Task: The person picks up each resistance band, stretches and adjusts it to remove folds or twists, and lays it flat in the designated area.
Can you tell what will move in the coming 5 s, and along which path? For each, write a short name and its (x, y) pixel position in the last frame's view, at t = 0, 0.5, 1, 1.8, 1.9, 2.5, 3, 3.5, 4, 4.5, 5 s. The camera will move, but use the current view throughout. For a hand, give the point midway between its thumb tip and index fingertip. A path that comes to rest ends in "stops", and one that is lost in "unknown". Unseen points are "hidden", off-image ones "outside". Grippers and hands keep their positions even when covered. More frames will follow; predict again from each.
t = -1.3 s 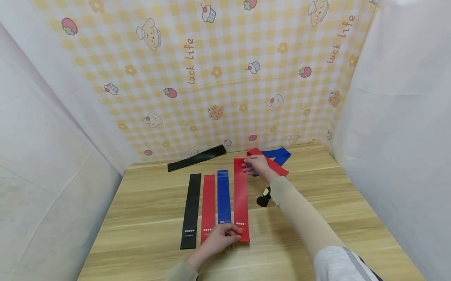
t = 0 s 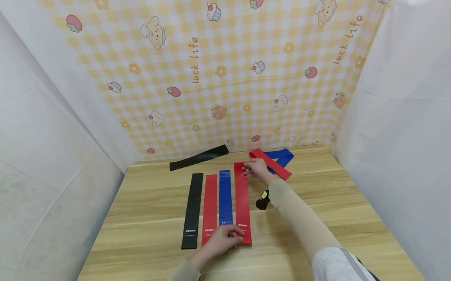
blue resistance band: (281, 157) (281, 157) (281, 157) (281, 157) (281, 157) (281, 157) (281, 157) (281, 157) (280, 156) (274, 153) (271, 144)
left hand: (242, 239) (241, 240) (241, 240) (242, 242) (242, 242) (243, 241) (243, 240) (243, 242) (247, 230) (240, 193) (241, 184)
right hand: (242, 163) (241, 165) (241, 166) (239, 169) (239, 169) (240, 169) (246, 169) (253, 173) (255, 173) (265, 152) (274, 132)

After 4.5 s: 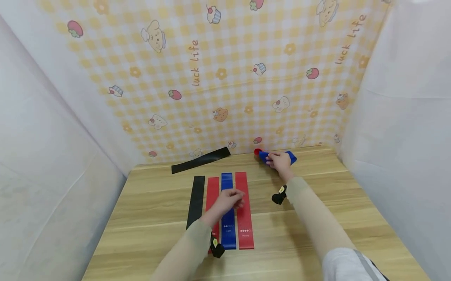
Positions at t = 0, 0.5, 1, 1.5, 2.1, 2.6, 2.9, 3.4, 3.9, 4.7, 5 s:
blue resistance band: (276, 155) (273, 146) (282, 133) (276, 138) (264, 153) (254, 169) (258, 176) (257, 181) (253, 184) (253, 194) (250, 195)
left hand: (241, 196) (243, 187) (238, 190) (235, 190) (232, 181) (243, 182) (247, 192) (229, 187) (221, 186) (205, 192) (197, 193)
right hand: (267, 153) (275, 134) (288, 111) (285, 111) (270, 124) (259, 137) (262, 141) (271, 153) (272, 169) (271, 179) (276, 182)

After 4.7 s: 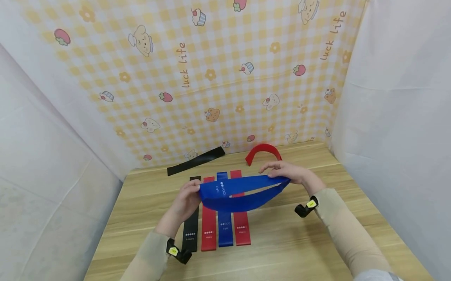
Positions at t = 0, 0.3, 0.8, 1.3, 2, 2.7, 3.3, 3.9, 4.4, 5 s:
blue resistance band: (244, 190) (241, 191) (242, 197) (241, 205) (238, 210) (234, 214) (235, 217) (234, 213) (235, 213) (236, 208)
left hand: (197, 190) (189, 192) (202, 203) (199, 213) (198, 223) (199, 228) (197, 224) (198, 222) (204, 232) (209, 240)
right hand: (262, 175) (268, 177) (276, 183) (271, 188) (270, 200) (262, 199) (263, 202) (266, 196) (265, 187) (259, 179)

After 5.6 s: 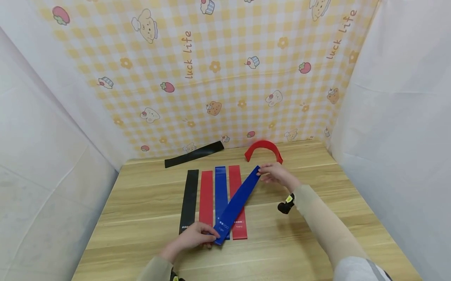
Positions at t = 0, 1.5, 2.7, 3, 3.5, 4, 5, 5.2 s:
blue resistance band: (237, 204) (246, 196) (254, 193) (255, 193) (255, 194) stops
left hand: (215, 240) (240, 238) (256, 235) (258, 235) stops
right hand: (257, 170) (254, 156) (257, 154) (256, 155) (255, 156) (255, 155) (253, 157) (252, 158)

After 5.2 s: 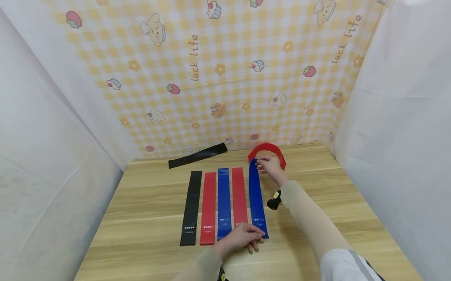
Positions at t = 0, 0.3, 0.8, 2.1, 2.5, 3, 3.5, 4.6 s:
right hand: (255, 160) (255, 160) (254, 162) (254, 166) (252, 168) (253, 168) (269, 161) (281, 155)

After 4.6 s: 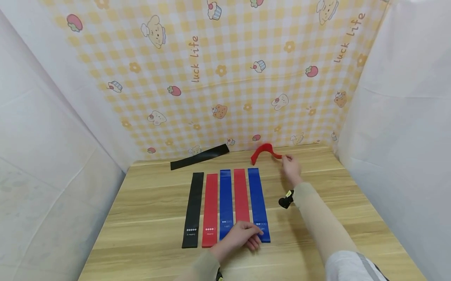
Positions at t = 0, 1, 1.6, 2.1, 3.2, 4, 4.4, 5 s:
red resistance band: (268, 148) (269, 149) (253, 137) (241, 142) (228, 151) (243, 163) (249, 167) (248, 174)
left hand: (260, 235) (244, 219) (236, 212) (226, 200) (220, 185) (234, 199) (242, 207) (236, 205)
right hand: (283, 156) (271, 138) (258, 120) (247, 116) (234, 122) (244, 128) (251, 129) (254, 136)

